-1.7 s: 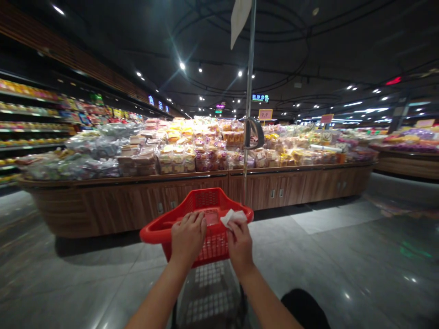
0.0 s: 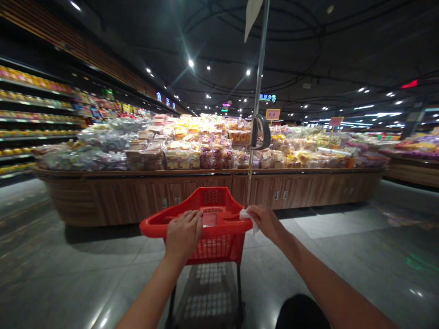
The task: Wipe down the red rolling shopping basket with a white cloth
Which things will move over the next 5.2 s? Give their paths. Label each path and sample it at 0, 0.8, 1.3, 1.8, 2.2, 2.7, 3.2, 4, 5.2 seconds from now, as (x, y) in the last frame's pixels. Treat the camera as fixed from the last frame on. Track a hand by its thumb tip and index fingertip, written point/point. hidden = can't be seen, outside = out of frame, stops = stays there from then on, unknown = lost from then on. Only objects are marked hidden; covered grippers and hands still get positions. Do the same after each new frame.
red rolling shopping basket: (207, 227) (208, 226) (208, 229) (207, 230) (207, 230) (208, 233) (204, 239) (207, 244) (221, 246)
white cloth: (248, 218) (244, 218) (245, 225) (232, 242) (246, 237) (247, 223) (247, 222) (230, 238) (226, 243)
left hand: (202, 220)/(203, 212) (191, 221)/(194, 213) (187, 223)/(192, 215) (188, 223)/(192, 215) (189, 223)/(193, 214) (182, 229)/(189, 219) (167, 229)/(173, 213) (206, 250)/(204, 259) (183, 248)/(187, 255)
right hand: (249, 213)/(245, 215) (252, 224)/(246, 224) (249, 236)/(249, 235) (234, 252)/(230, 245) (249, 241)/(246, 236) (249, 229)/(245, 226) (250, 228)/(245, 222) (233, 235)/(221, 231) (233, 243)/(221, 241)

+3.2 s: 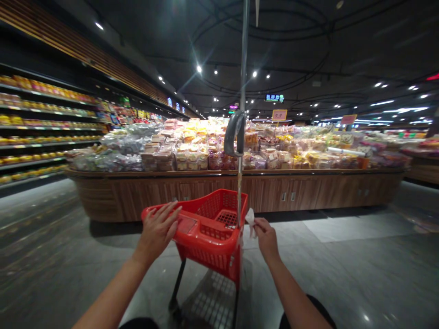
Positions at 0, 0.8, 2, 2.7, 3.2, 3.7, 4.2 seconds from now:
red rolling shopping basket: (211, 234) (212, 238) (225, 241) (232, 243) (234, 240) (233, 242) (234, 244)
white cloth: (250, 220) (234, 235) (230, 239) (222, 238) (225, 237) (202, 219) (196, 236)
left hand: (177, 224)/(183, 210) (211, 243)/(210, 252) (191, 241)/(194, 247) (210, 238)/(208, 244) (198, 233)/(194, 244) (186, 232)/(183, 244) (180, 234)/(176, 246)
right hand: (254, 225)/(248, 220) (237, 232)/(226, 227) (237, 239)/(226, 237) (229, 240)/(223, 234) (231, 240)/(224, 242) (205, 227)/(203, 232) (200, 237)/(197, 243)

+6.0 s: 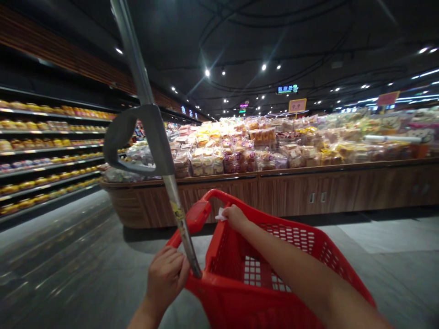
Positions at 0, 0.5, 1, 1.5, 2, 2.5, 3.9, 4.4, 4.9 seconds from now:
red rolling shopping basket: (266, 279) (270, 282) (265, 282) (266, 287) (261, 280) (257, 274) (269, 294) stops
white cloth: (221, 216) (216, 230) (210, 257) (221, 270) (241, 267) (260, 266) (230, 296) hidden hidden
left hand: (188, 257)/(187, 269) (191, 252)/(187, 268) (193, 250)/(189, 265) (194, 247)/(191, 261) (193, 246)/(190, 259) (194, 246)/(191, 257) (244, 307)/(245, 306) unknown
right hand: (223, 222)/(221, 225) (221, 237)/(219, 244) (220, 256)/(212, 262) (229, 280)/(216, 285) (244, 274)/(233, 276) (265, 275)/(255, 272) (255, 324)/(247, 311) (264, 272)/(265, 281) (263, 278)/(262, 287)

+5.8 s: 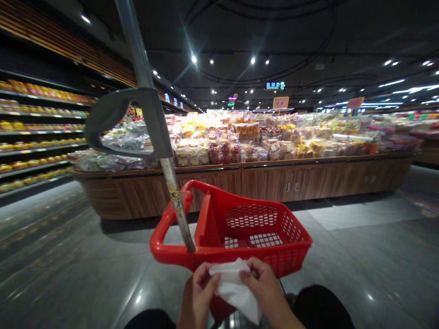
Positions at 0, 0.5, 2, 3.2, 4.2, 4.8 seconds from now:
red rolling shopping basket: (237, 247) (237, 247) (231, 244) (227, 237) stops
white cloth: (235, 285) (233, 298) (215, 254) (230, 248) (228, 235) (228, 243)
left hand: (223, 272)/(220, 274) (230, 292)/(229, 273) (189, 238)/(185, 239) (187, 230)/(182, 232) stops
right hand: (239, 271)/(243, 278) (234, 297)/(236, 297) (219, 243)/(211, 243) (236, 246)/(227, 242) (239, 238)/(231, 232) (235, 251)/(225, 249)

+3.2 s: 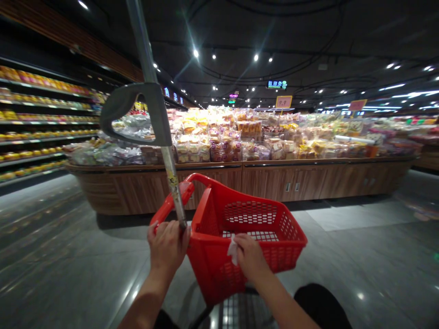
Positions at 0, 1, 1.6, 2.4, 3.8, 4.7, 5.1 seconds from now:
white cloth: (233, 249) (231, 235) (231, 243) (237, 218) (228, 235) (249, 237) (256, 236)
right hand: (239, 246)/(230, 242) (243, 238)/(234, 232) (238, 252)/(228, 249) (244, 226)/(237, 220) (239, 246)/(226, 232) (258, 247)/(249, 239) (264, 248)/(253, 238)

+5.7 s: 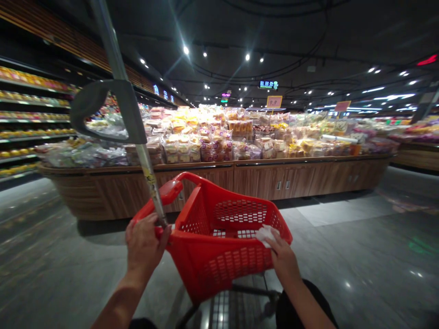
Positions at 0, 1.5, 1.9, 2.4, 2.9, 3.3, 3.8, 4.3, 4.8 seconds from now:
red rolling shopping basket: (217, 237) (206, 238) (199, 240) (193, 240) (187, 239) (183, 239) (179, 240) (178, 241) (178, 246)
white cloth: (266, 236) (250, 244) (250, 247) (255, 252) (252, 251) (248, 255) (244, 258) (243, 259) (245, 249)
left hand: (168, 229)/(161, 223) (201, 238)/(197, 241) (193, 242)/(189, 244) (188, 242)/(181, 242) (245, 255)/(242, 253) (242, 259)/(237, 261) (235, 265)/(232, 267) (233, 269)/(230, 271) (230, 281)/(224, 281)
right hand: (273, 249)/(263, 239) (264, 260)/(248, 244) (264, 263)/(249, 246) (267, 267)/(252, 252) (258, 259)/(250, 252) (257, 256)/(251, 256) (251, 261)/(248, 264) (249, 261)/(247, 265) (253, 256)/(250, 256)

